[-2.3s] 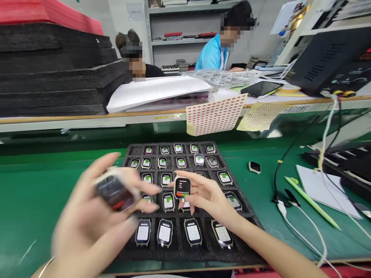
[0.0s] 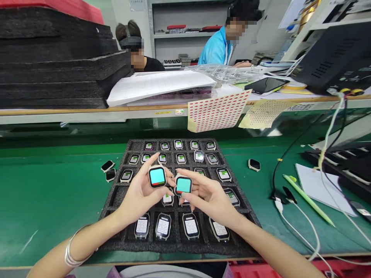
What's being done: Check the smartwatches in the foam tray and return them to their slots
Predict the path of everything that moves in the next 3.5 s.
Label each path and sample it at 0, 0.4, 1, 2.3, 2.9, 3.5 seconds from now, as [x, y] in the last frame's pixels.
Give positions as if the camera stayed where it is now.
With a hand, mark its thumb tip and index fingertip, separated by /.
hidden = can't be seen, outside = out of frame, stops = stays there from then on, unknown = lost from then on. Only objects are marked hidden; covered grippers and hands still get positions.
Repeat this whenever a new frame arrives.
silver smartwatch: [157, 177] [149, 186] [108, 230] hidden [109, 237] [109, 237]
silver smartwatch: [184, 185] [179, 185] [138, 199] [113, 198] stops
silver smartwatch: [142, 226] [142, 226] [142, 226] [140, 225] [148, 213] [161, 187]
silver smartwatch: [163, 225] [163, 225] [163, 225] [160, 223] [168, 198] [193, 184]
left hand: [169, 185]/[160, 153] [161, 198]/[150, 160] [125, 241]/[117, 197] [136, 234]/[139, 219] [144, 232]/[151, 203] [166, 201]/[174, 171]
right hand: [184, 195]/[178, 169] [177, 197]/[172, 167] [140, 211]/[129, 184] [158, 236]/[163, 219] [165, 210]/[167, 188] [192, 190]/[189, 167]

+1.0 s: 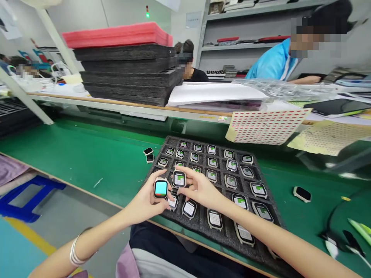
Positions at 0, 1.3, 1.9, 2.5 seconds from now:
silver smartwatch: [161, 188] hidden [152, 199] [152, 199]
silver smartwatch: [179, 179] [157, 174] stops
silver smartwatch: [172, 202] [173, 203] [189, 189] [202, 173]
silver smartwatch: [189, 208] [189, 208] [206, 185] [232, 179]
left hand: [171, 200]/[168, 171] [169, 207]/[173, 198] [185, 199]/[191, 183] [207, 183]/[215, 165]
right hand: [180, 188]/[174, 166] [186, 217]/[192, 206] [204, 190]/[204, 178] [231, 183]/[229, 166]

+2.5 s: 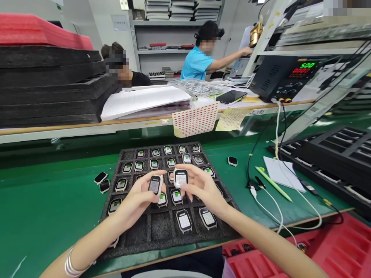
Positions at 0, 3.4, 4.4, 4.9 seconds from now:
silver smartwatch: [155, 185] [117, 214] [155, 190] [155, 193]
silver smartwatch: [181, 179] [181, 193] [183, 193] [183, 197]
left hand: [160, 195]/[165, 171] [142, 221]/[133, 180] [162, 196]/[161, 170] [163, 194]/[161, 169]
right hand: [180, 184]/[177, 166] [181, 203]/[178, 176] [182, 203]/[178, 179] [183, 192]/[176, 182]

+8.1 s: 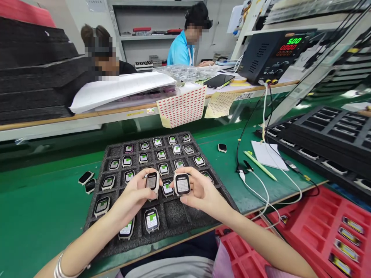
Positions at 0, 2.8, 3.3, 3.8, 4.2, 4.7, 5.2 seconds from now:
silver smartwatch: [152, 182] hidden hidden [108, 200] [146, 192] [144, 192] [140, 190]
silver smartwatch: [182, 184] hidden hidden [173, 196] [180, 192] [176, 193] [178, 195]

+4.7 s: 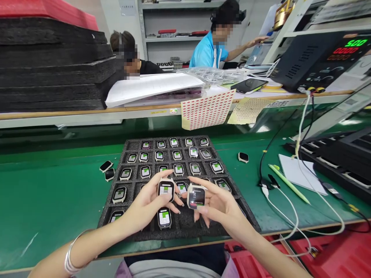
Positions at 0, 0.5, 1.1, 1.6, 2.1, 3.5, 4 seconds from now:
silver smartwatch: [166, 190] [162, 188] [160, 187] [165, 192] [179, 206] [188, 218] [189, 219]
silver smartwatch: [197, 197] [197, 200] [194, 204] [199, 207] [209, 214] [210, 218] [210, 218]
silver smartwatch: [241, 212] [241, 212] [241, 212] [241, 212] hidden [208, 197] [200, 196]
left hand: [172, 192]/[175, 171] [173, 195]/[171, 166] [170, 190]/[170, 168] [179, 204]/[173, 169] [194, 221]/[192, 192] [192, 228]/[195, 205] [182, 211]/[187, 200]
right hand: [196, 205]/[189, 177] [201, 199]/[189, 179] [194, 214]/[187, 181] [198, 223]/[191, 189] [222, 224]/[209, 201] [203, 212]/[204, 188] [197, 190]/[195, 185]

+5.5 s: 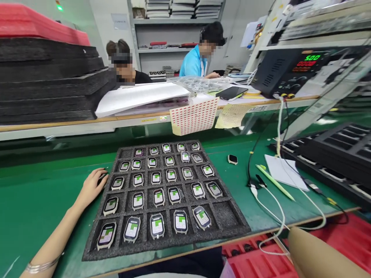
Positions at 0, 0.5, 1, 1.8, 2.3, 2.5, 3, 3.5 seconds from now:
silver smartwatch: hidden hidden [292, 226] [206, 211] [200, 210] [202, 211] [197, 207] [203, 213]
smartwatch with dark screen: [102, 178] [102, 178] [102, 178] [102, 178] [102, 178] [102, 178] [102, 178] [99, 192]
left hand: [107, 177]/[108, 174] [106, 183]/[100, 184] [107, 180]/[99, 183] [107, 179]/[98, 183] [106, 179]/[98, 182] [106, 180]/[97, 182] [105, 180]/[97, 182] [101, 190]/[93, 189]

